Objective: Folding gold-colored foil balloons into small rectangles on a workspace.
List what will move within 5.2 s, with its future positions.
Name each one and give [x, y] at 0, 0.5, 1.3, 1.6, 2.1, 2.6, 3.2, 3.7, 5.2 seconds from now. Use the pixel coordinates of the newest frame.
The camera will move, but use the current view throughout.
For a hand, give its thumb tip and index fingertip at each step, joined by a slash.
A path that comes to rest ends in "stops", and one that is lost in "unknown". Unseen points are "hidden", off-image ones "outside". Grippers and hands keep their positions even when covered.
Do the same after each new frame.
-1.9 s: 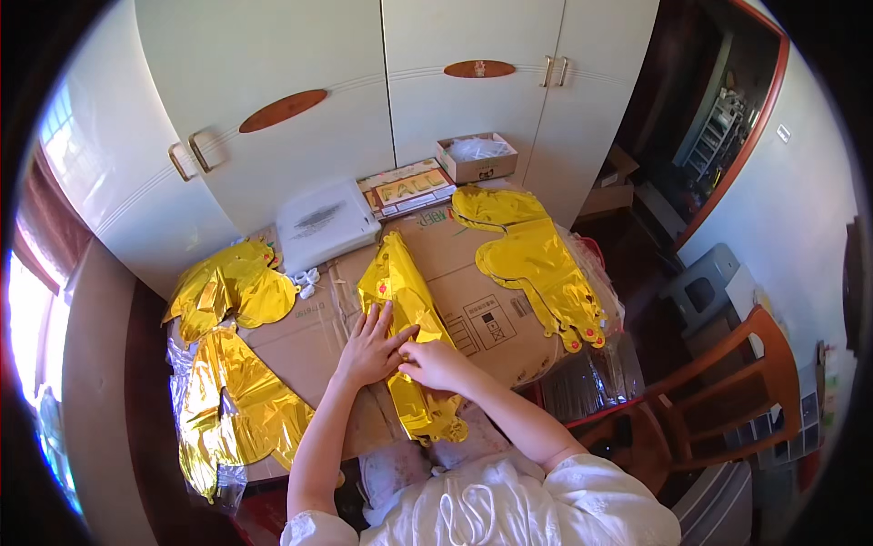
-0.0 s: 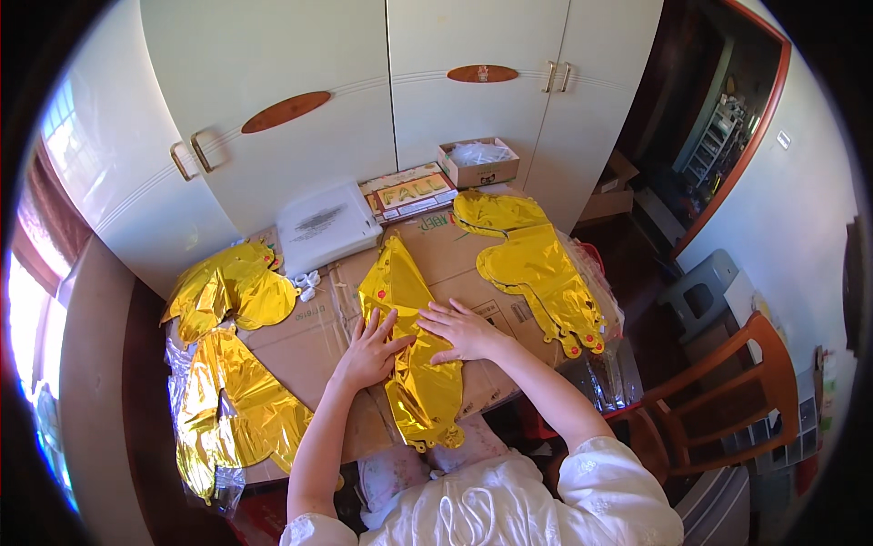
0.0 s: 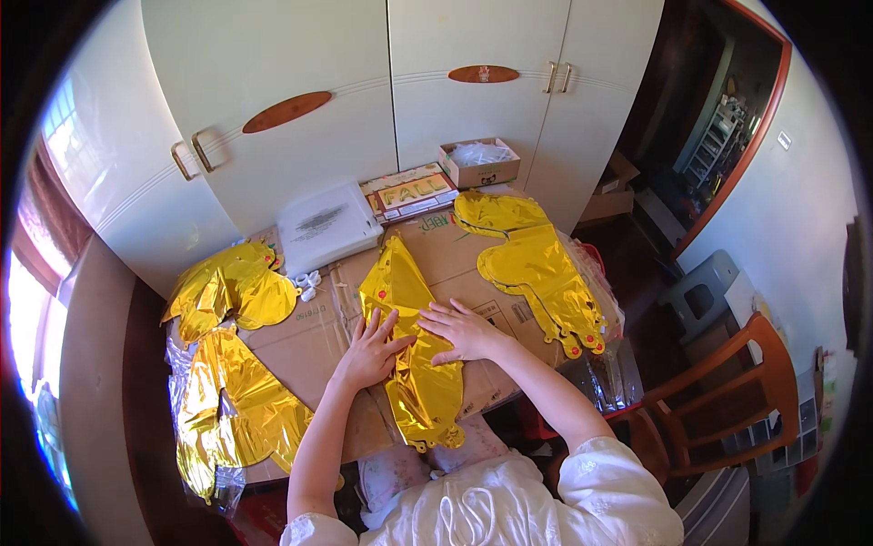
left hand: [391, 354]/[413, 337] [431, 324]/[431, 312] [427, 278]/[413, 267] [421, 267]/[409, 256] [417, 265]/[406, 245] [417, 265]/[406, 246] [418, 264]/[407, 245] [418, 265]/[406, 243] [396, 381]/[410, 368]

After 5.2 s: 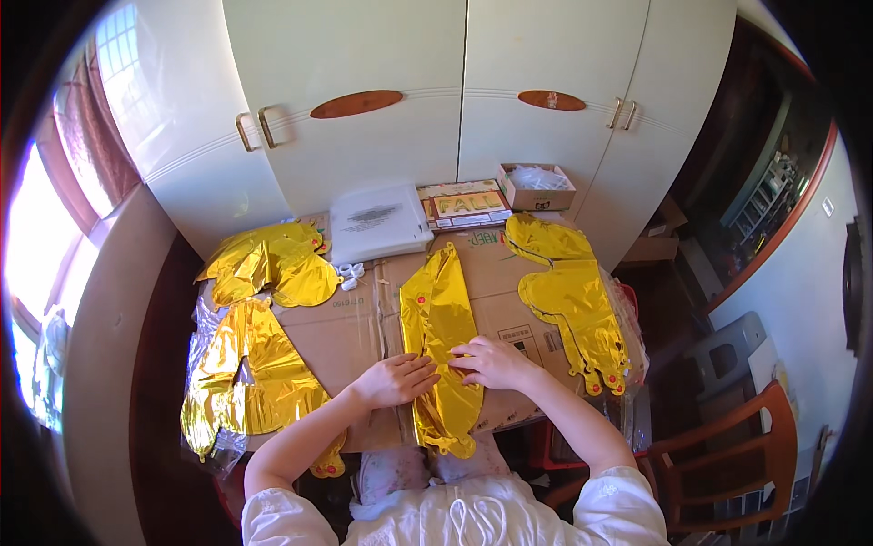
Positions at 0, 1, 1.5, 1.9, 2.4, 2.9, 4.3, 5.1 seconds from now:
gold foil balloon: [441, 348] [441, 327] [439, 329] [439, 328] [433, 319] stops
left hand: [419, 385]/[436, 375] [423, 375]/[425, 363] [414, 380]/[414, 373] [412, 388]/[416, 376] [409, 375]/[401, 373] [411, 356]/[401, 362] [459, 384]/[442, 342] unknown
right hand: [465, 384]/[453, 364] [486, 391]/[467, 369] [488, 385]/[479, 376] [480, 379]/[476, 372] [476, 364]/[481, 363] [470, 346]/[476, 349] [474, 349]/[475, 352] [476, 349]/[482, 338]

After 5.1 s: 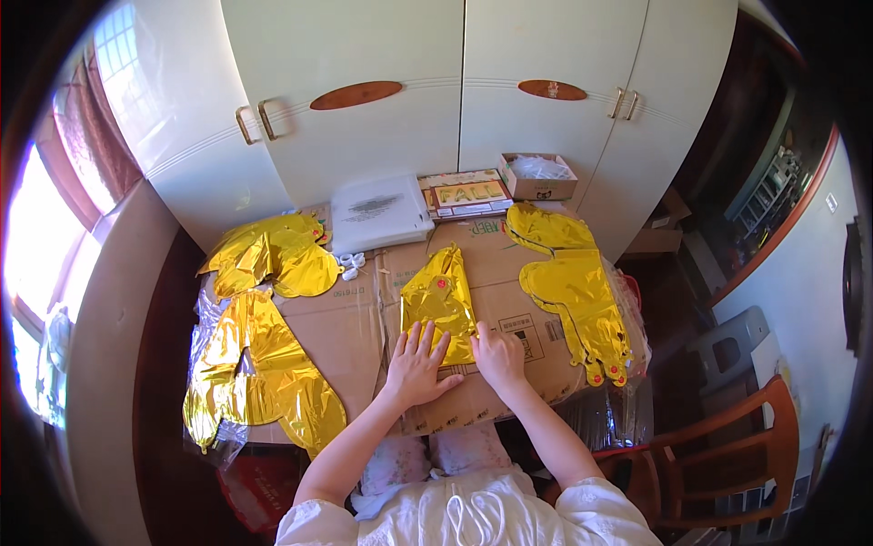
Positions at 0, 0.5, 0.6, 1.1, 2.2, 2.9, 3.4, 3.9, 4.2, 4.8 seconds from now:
gold foil balloon: [438, 310] [439, 310] [440, 310] [440, 310] [446, 313] [444, 312] [438, 308] [449, 341] [448, 348] [439, 312]
right hand: [476, 339]/[483, 327] [474, 375]/[470, 358] [477, 375]/[472, 358] [476, 361]/[466, 347] [474, 343]/[468, 327] [472, 324]/[464, 319] [479, 323]/[466, 312] [480, 348]/[462, 335] [481, 350]/[455, 341] [468, 330]/[471, 310]

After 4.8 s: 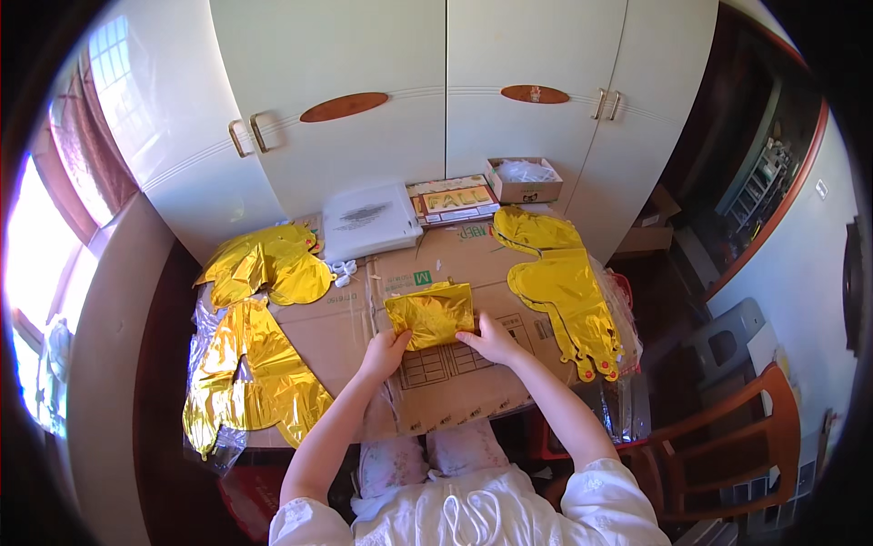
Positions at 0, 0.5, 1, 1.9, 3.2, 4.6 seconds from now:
left hand: [409, 333]/[403, 342] [408, 321]/[398, 320] [404, 326]/[394, 308] [405, 324]/[402, 321] [449, 327]/[431, 296] [428, 342]/[408, 309]
right hand: [459, 332]/[462, 312] [459, 319]/[470, 301] [466, 324]/[469, 302] [467, 324]/[465, 320] [463, 309]/[462, 296] [479, 294]/[476, 279]

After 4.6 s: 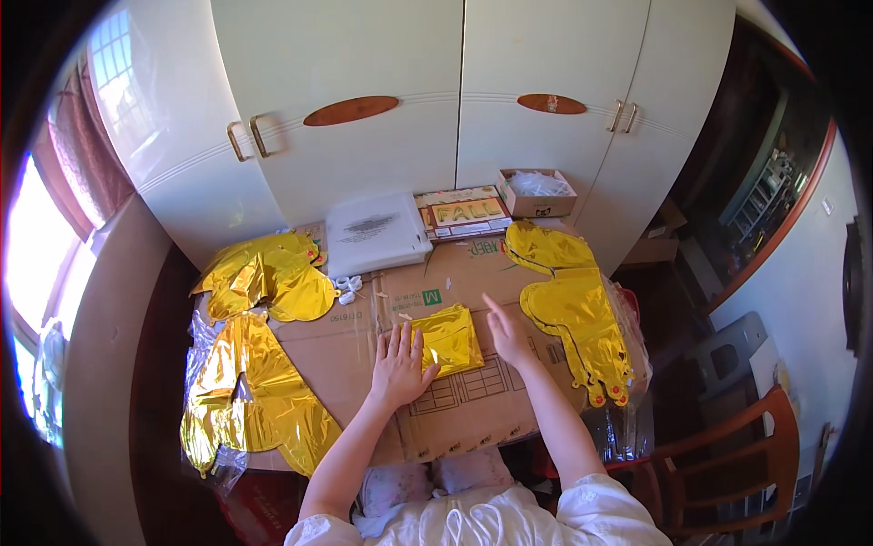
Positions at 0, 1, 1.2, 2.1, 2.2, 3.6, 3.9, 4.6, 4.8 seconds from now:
gold foil balloon: [442, 341] [443, 341] [443, 341] [443, 339] [443, 337] [452, 370] [452, 362] [452, 390] [451, 395]
right hand: [489, 314]/[485, 298] [495, 311]/[488, 299] [489, 315]/[484, 301] [460, 324]/[460, 307] [463, 318]/[465, 305] [481, 418]/[493, 370] [481, 415]/[490, 367] [489, 451]/[468, 428] [481, 447]/[470, 438]

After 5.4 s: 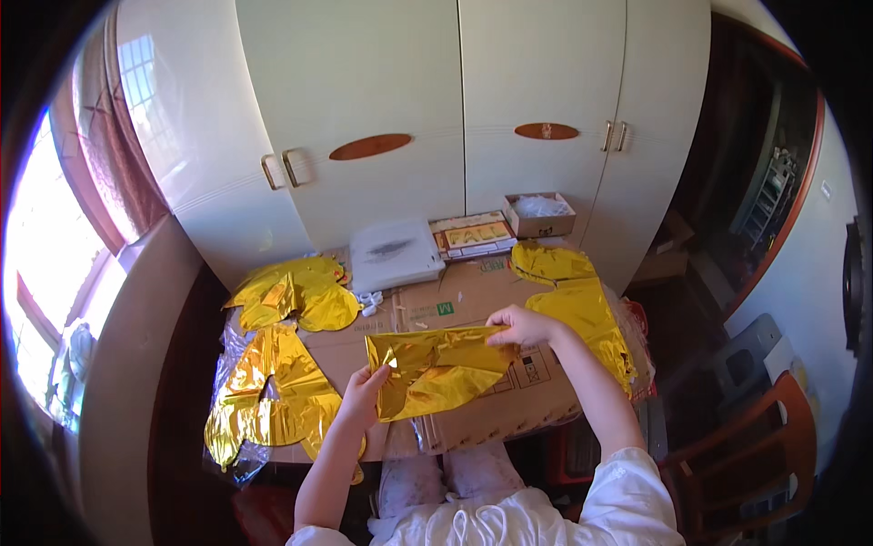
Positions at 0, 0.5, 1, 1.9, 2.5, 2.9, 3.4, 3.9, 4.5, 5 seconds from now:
gold foil balloon: [438, 369] [437, 368] [436, 361] [446, 356] [439, 346] [438, 349] [444, 368] [443, 364] [436, 361] [440, 349]
left hand: [383, 367]/[392, 367] [388, 377]/[397, 375] [403, 382]/[409, 375] [410, 383]/[422, 380] [410, 380]/[419, 372] [411, 378]/[419, 373] [422, 386]/[426, 380] [430, 387]/[428, 379] [413, 377]/[420, 368] [434, 379]/[433, 361]
right hand: [486, 344]/[484, 339] [493, 308]/[484, 310] [473, 361]/[455, 349] [468, 373]/[457, 361] [472, 356]/[472, 336] [467, 363]/[467, 346] [467, 368]/[476, 333] [458, 375]/[468, 336] [453, 365]/[462, 333] [485, 334]/[494, 314]

